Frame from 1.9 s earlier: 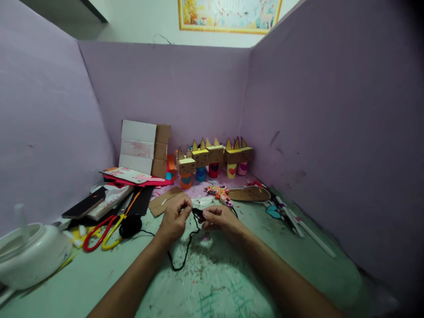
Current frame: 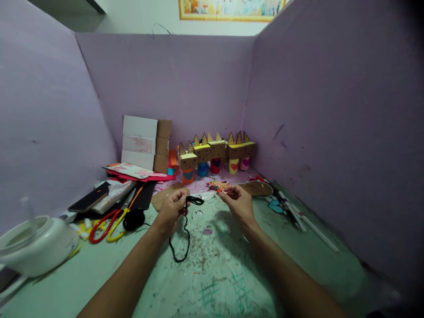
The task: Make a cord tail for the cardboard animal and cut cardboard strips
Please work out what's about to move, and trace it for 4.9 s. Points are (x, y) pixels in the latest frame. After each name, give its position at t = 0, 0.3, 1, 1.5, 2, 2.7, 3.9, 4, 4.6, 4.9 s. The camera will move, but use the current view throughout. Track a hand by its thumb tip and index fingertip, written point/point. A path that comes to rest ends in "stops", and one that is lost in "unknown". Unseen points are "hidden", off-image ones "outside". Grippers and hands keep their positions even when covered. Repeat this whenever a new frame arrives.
looped black cord bundle: (195, 201) (195, 201) (197, 201) (236, 259) (240, 271) (251, 290) (205, 216) (206, 218) (208, 220) (210, 220)
left hand: (191, 195)/(187, 198) (191, 196)/(188, 198) (193, 197)/(189, 199) (229, 239)/(229, 248) (233, 253)/(232, 260) (253, 279)/(245, 284) (198, 208)/(202, 211) (198, 210)/(202, 212) (199, 208)/(203, 210) (200, 207)/(204, 209)
right hand: (219, 192)/(224, 192) (218, 193)/(221, 194) (219, 192)/(219, 187) (217, 190)/(223, 199) (224, 184)/(228, 198) (223, 183)/(227, 197) (203, 210)/(199, 211) (202, 213)/(201, 214) stops

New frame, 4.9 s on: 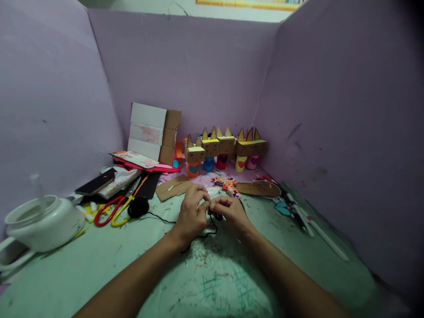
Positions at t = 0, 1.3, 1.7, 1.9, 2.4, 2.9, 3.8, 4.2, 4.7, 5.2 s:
looped black cord bundle: (216, 215) (210, 208) (207, 215) (206, 218) (213, 204) (215, 208) (207, 202) (207, 213) (208, 214) (210, 210)
left hand: (207, 201)/(211, 203) (207, 199)/(205, 207) (210, 212)/(212, 216) (207, 206)/(206, 211) (211, 211)/(212, 216) (212, 202)/(210, 203) (206, 201)/(205, 205) (209, 203)/(209, 208) stops
right hand: (210, 206)/(210, 209) (210, 211)/(212, 215) (213, 212)/(213, 215) (209, 219)/(212, 225) (215, 204)/(215, 207) (212, 205)/(213, 209) (209, 206)/(207, 207) (209, 205)/(210, 203) (211, 206)/(210, 208) (212, 203)/(214, 205)

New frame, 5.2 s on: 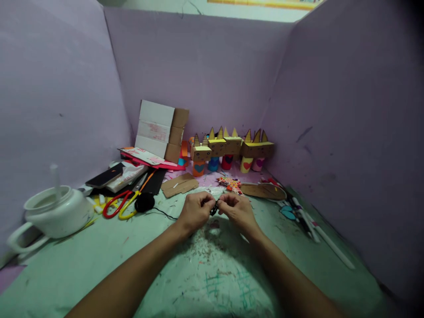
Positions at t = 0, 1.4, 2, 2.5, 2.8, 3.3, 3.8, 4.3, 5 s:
looped black cord bundle: (215, 208) (222, 201) (224, 197) (226, 192) stops
red and yellow scissors: (124, 202) (130, 201) (117, 171) (215, 252) (217, 245) (220, 234) (221, 234) (216, 233) (172, 217)
left hand: (212, 202)/(214, 207) (123, 209)/(128, 202) (124, 181)/(107, 163) (227, 286)/(234, 262) (230, 265)/(235, 250) (237, 241)/(235, 231) (237, 240)/(238, 230) (234, 236)/(235, 229) (168, 221)/(168, 212)
right hand: (217, 202)/(219, 205) (226, 194)/(228, 197) (231, 190)/(232, 194) (234, 188)/(236, 190) stops

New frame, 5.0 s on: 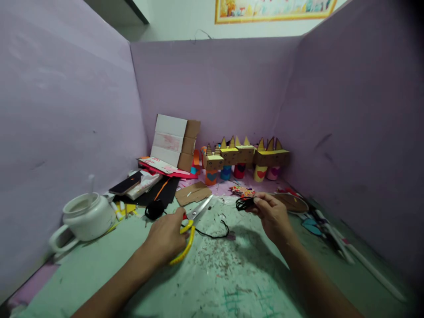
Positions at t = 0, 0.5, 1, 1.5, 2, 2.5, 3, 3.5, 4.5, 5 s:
looped black cord bundle: (244, 204) (243, 204) (243, 205) (233, 216) (230, 222) (249, 218) (272, 214) (300, 210) (336, 252) (314, 258)
red and yellow scissors: (189, 225) (127, 223) (131, 223) stops
orange cardboard animal with blue spots: (213, 166) (213, 166) (213, 166) (213, 166) (213, 166) (212, 165) (210, 163) (232, 161) (269, 194) (266, 196)
left hand: (185, 229)/(184, 220) (127, 227)/(129, 213) (204, 236)/(208, 233) (186, 191)/(189, 184) (198, 167)/(198, 167) (205, 151)/(207, 155) (207, 146)/(210, 149) (219, 145)/(220, 147) (252, 194)/(249, 190) (248, 200)/(249, 201)
right hand: (252, 198)/(253, 199) (249, 199)/(251, 201) (248, 199)/(250, 201) (239, 210)/(240, 211) (234, 215)/(236, 216) unknown

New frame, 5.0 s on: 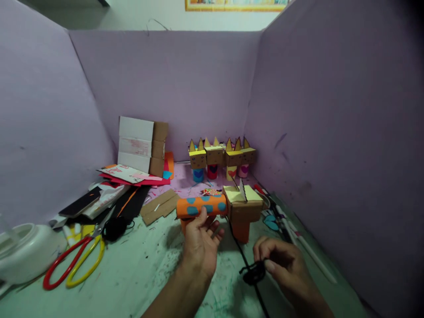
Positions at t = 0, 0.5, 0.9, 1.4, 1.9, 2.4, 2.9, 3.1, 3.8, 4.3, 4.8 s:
looped black cord bundle: (254, 273) (263, 248) (249, 246) (208, 267) (219, 273) (172, 304) (176, 298) (174, 300) (135, 268) (125, 234) (128, 233)
orange cardboard animal with blue spots: (219, 208) (223, 209) (222, 203) (196, 207) (198, 212) stops
colorful patterned glue gun: (212, 192) (212, 192) hidden hidden hidden hidden hidden hidden hidden hidden (223, 183)
left hand: (206, 213)/(207, 213) (185, 239)/(178, 210) (189, 233)/(190, 214) (163, 241)/(162, 225) (144, 244)/(150, 221) (177, 284)/(191, 275) (176, 302)/outside (174, 302)/outside (137, 261)/(141, 268) (129, 233)/(129, 233) (131, 228)/(131, 238)
right hand: (264, 262)/(265, 268) (273, 239)/(275, 241) (258, 237)/(259, 239) (214, 257)/(217, 261) (226, 265)/(229, 270) (183, 301)/(185, 308) (182, 298)/(181, 304) (181, 296)/(181, 304) (240, 220)/(239, 221) unknown

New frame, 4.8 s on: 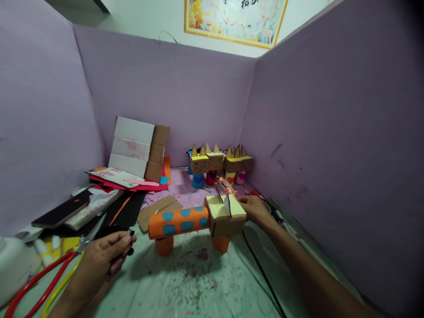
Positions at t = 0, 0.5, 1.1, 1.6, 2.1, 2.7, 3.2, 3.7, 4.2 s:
looped black cord bundle: (131, 242) (130, 239) (124, 219) (134, 226) (132, 226) (132, 226) (133, 226) (127, 223) (128, 228)
colorful patterned glue gun: (227, 187) (260, 178) (205, 228) (177, 222) (158, 221) (161, 223) (161, 223) (258, 161) (241, 203)
left hand: (136, 235)/(132, 248) (136, 236)/(134, 237) (126, 216)/(133, 221) (133, 225)/(142, 226) (133, 225)/(139, 231) (133, 224)/(141, 227) (133, 224)/(141, 226) (131, 221)/(138, 219) (130, 216)/(131, 217)
right hand: (231, 198)/(236, 210) (264, 199)/(258, 191) (207, 261)/(201, 244) (176, 254)/(185, 216) (152, 244)/(163, 215) (159, 249)/(167, 225) (160, 248)/(168, 224) (255, 183)/(260, 183) (244, 208)/(244, 212)

